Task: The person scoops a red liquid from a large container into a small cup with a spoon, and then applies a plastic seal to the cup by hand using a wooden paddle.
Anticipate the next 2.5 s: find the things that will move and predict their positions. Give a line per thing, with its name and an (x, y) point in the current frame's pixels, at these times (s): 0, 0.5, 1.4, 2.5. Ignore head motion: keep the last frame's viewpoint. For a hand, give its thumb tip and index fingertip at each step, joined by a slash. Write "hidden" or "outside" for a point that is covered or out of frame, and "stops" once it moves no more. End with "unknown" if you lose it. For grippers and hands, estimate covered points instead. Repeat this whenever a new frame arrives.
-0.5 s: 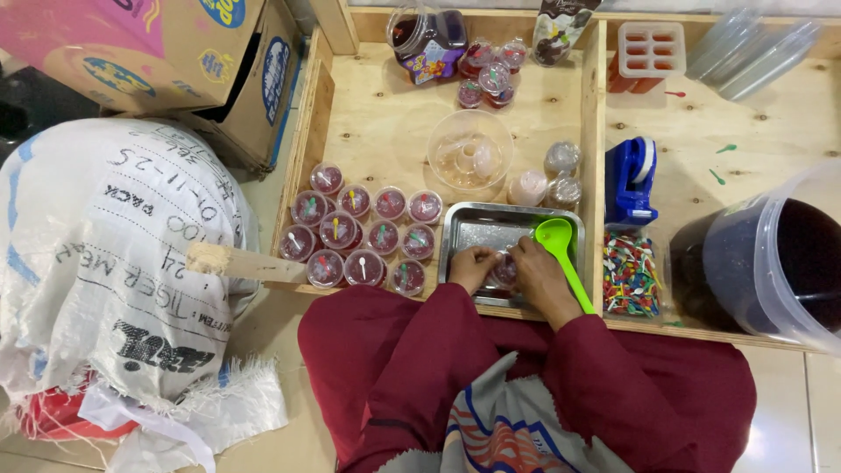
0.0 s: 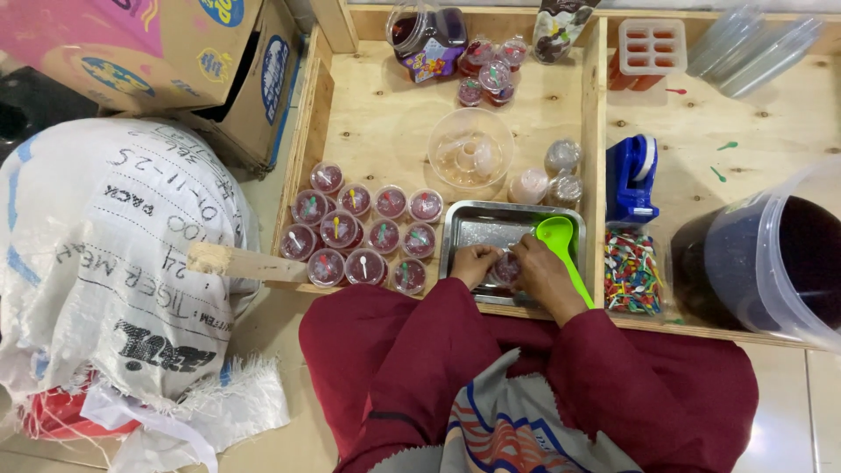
left hand: (503, 253)/(502, 255) (500, 268)/(498, 243) (500, 264)/(504, 250) (516, 285)/(510, 248)
right hand: (518, 289)/(514, 254) (503, 279)/(523, 255) (516, 269)/(513, 253) (530, 265)/(526, 256)

